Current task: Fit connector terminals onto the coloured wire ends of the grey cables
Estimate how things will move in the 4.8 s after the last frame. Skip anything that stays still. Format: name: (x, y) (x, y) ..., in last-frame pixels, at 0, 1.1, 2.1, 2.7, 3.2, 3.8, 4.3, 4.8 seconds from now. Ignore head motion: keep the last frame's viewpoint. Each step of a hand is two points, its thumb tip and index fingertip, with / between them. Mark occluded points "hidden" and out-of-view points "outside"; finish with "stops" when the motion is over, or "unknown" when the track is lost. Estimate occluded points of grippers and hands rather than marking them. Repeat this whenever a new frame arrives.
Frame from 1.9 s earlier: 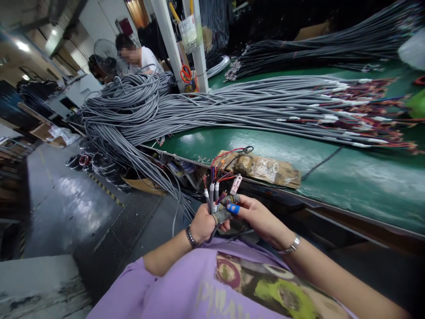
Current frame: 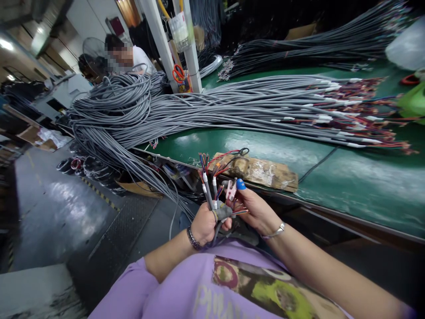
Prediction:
bunch of grey cables with coloured wire ends: (211, 198) (206, 200) (205, 205) (208, 203) (209, 203) (205, 209) (209, 205) (206, 210)
left hand: (233, 208)/(228, 216) (228, 206)/(225, 215) (228, 208)/(226, 218) (230, 205)/(230, 217) (231, 205)/(229, 217) (224, 205)/(225, 214) (228, 204)/(228, 214) (225, 209)/(225, 219)

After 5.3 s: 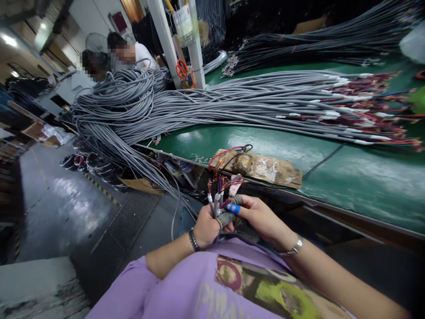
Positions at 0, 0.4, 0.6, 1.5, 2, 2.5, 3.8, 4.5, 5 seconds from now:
bunch of grey cables with coloured wire ends: (215, 205) (208, 206) (205, 204) (212, 196) (214, 206) (216, 207) (216, 206) (209, 203) (205, 203)
left hand: (236, 212)/(231, 222) (227, 206)/(226, 213) (226, 205)/(225, 212) (235, 201)/(231, 212) (233, 210)/(230, 219) (235, 211)/(231, 221) (240, 215)/(232, 225) (232, 212)/(226, 225) (223, 204)/(222, 211)
right hand: (228, 205)/(228, 211) (229, 204)/(229, 208) (240, 188)/(233, 196) unknown

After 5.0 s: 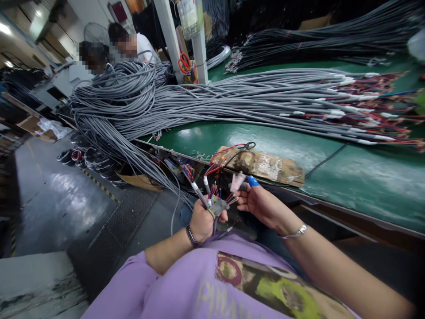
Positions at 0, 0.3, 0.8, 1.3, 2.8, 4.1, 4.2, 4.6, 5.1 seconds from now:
bunch of grey cables with coloured wire ends: (206, 200) (207, 199) (210, 199) (208, 201) (212, 193) (209, 195) (210, 195) (211, 196) (213, 204)
left hand: (225, 201)/(223, 208) (228, 201)/(226, 209) (231, 203)/(225, 211) (229, 207)/(226, 219) (234, 199)/(228, 210) (229, 194)/(229, 207) (229, 194)/(229, 207) (229, 197)/(229, 210) (232, 205)/(230, 219)
right hand: (242, 177)/(235, 189) (239, 175)/(233, 184) (235, 196)/(232, 198) (230, 200)/(233, 201) (244, 169)/(234, 181) (242, 173)/(232, 180) (243, 171)/(232, 178) (245, 170)/(234, 178) (234, 202)/(233, 205)

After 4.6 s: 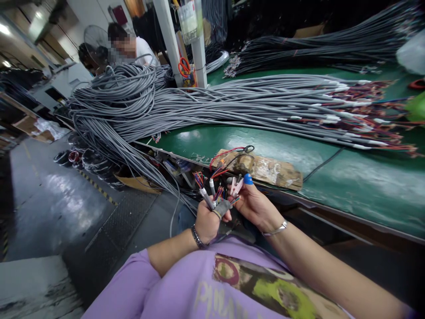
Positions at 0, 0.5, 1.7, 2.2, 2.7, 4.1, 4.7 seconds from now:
bunch of grey cables with coloured wire ends: (210, 199) (212, 208) (206, 201) (211, 197) (209, 200) (206, 204) (207, 207)
left hand: (229, 200)/(228, 213) (231, 208)/(229, 222) (226, 202)/(225, 212) (231, 198)/(230, 210) (230, 202)/(228, 214) (226, 206)/(226, 218) (228, 210)/(225, 219)
right hand: (244, 173)/(233, 181) (233, 206)/(232, 208) (242, 184)/(237, 194) unknown

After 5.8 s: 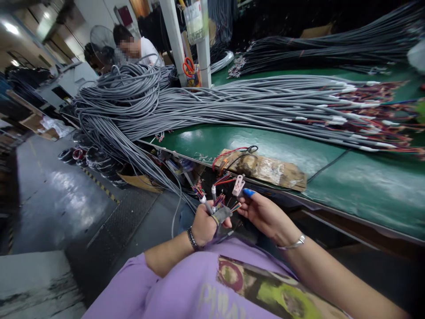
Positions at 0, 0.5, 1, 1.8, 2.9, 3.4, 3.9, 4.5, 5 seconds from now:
bunch of grey cables with coloured wire ends: (210, 205) (216, 195) (217, 198) (220, 208) (212, 205) (208, 202) (214, 196) (208, 200) (213, 198)
left hand: (230, 207)/(229, 219) (240, 197)/(237, 209) (239, 201)/(238, 212) (239, 214)/(236, 227) (232, 207)/(232, 218) (230, 202)/(228, 214) (238, 197)/(235, 208) (232, 201)/(230, 211) (235, 198)/(232, 209)
right hand: (241, 189)/(241, 195) (248, 176)/(238, 192) unknown

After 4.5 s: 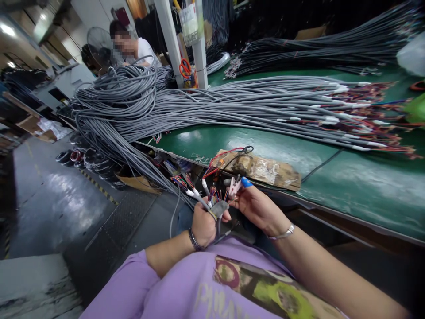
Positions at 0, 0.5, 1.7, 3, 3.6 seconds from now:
bunch of grey cables with coloured wire ends: (205, 201) (209, 199) (219, 208) (208, 204) (207, 202)
left hand: (227, 202)/(226, 211) (231, 199)/(228, 209) (241, 217)/(233, 227) (228, 205)/(226, 216) (228, 204)/(227, 216)
right hand: (242, 176)/(232, 186) (241, 177)/(230, 185) (230, 207)/(229, 211) (226, 201)/(226, 208) (228, 201)/(237, 211)

